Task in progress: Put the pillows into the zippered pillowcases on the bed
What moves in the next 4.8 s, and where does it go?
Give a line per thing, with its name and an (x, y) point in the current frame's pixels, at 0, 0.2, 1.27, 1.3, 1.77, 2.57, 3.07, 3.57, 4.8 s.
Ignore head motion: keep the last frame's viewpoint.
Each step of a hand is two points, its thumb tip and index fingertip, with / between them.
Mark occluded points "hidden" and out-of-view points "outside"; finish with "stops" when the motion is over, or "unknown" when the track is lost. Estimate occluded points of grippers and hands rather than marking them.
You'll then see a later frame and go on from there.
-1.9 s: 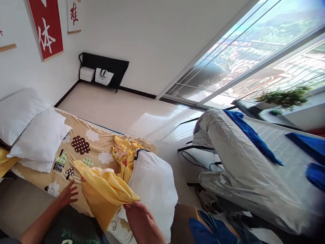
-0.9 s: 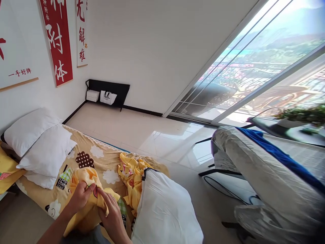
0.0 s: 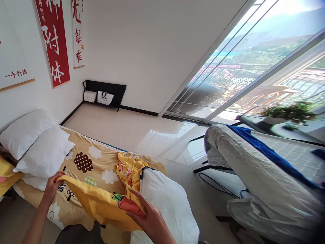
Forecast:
yellow rabbit-print pillowcase: (101, 203) (99, 196) (103, 217) (102, 217) (95, 202) (75, 200) (83, 202) (84, 200) (85, 185)
left hand: (65, 178)/(66, 179) (58, 174)/(58, 177) (104, 199)/(101, 206) (105, 199)/(101, 208) (96, 183)/(88, 199) (54, 169)/(56, 178) (92, 184)/(91, 190) (74, 171)/(72, 179) (38, 156)/(37, 159)
right hand: (130, 205)/(128, 192) (136, 198)/(133, 197) (105, 205)/(104, 193) (105, 205)/(104, 193) (107, 202)/(105, 207) (113, 204)/(113, 211) (91, 199)/(88, 187) (98, 196)/(101, 198) (136, 180)/(133, 178)

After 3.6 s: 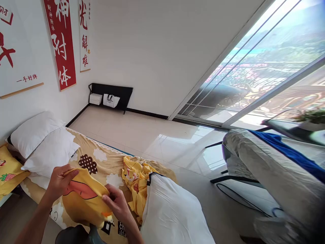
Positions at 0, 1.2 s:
yellow rabbit-print pillowcase: (86, 198) (88, 183)
left hand: (77, 169)/(75, 177) (45, 152)/(44, 156)
right hand: (100, 195)/(103, 198) (140, 183)/(138, 182)

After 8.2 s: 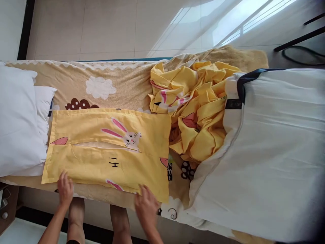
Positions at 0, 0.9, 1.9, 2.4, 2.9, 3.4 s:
yellow rabbit-print pillowcase: (108, 152) (116, 147) (114, 132) (114, 133) (114, 136) (110, 138)
left hand: (69, 179)/(68, 172) (93, 153)/(93, 143) (73, 119)/(70, 111) stops

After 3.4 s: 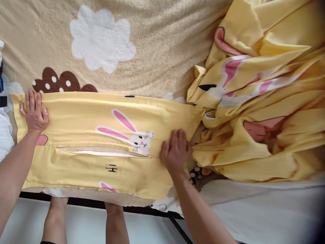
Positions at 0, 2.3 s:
yellow rabbit-print pillowcase: (107, 144) (89, 134)
white pillow with navy trim: (264, 213) outside
left hand: (49, 110)/(40, 95) (72, 193)/(79, 176)
right hand: (155, 140)/(164, 128) outside/(167, 234)

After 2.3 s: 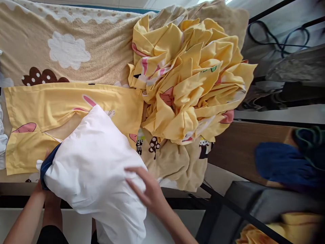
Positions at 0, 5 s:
yellow rabbit-print pillowcase: (69, 112) (82, 104)
white pillow with navy trim: (99, 173) (6, 118)
left hand: (54, 154)/(62, 148) (43, 151)/(38, 145)
right hand: (123, 177)/(121, 169) (51, 156)/(52, 139)

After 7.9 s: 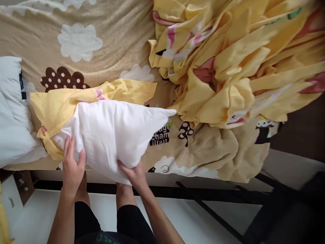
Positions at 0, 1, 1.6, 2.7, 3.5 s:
yellow rabbit-print pillowcase: (84, 98) (84, 98) (84, 98) (110, 145) (52, 106)
white pillow with navy trim: (112, 137) (110, 154) (87, 148) hidden hidden
left hand: (84, 150)/(74, 133) (129, 145)/(134, 146) (83, 161)/(96, 152) unknown
right hand: (118, 160)/(121, 152) (136, 182)/(131, 181) (128, 157)/(117, 144) unknown

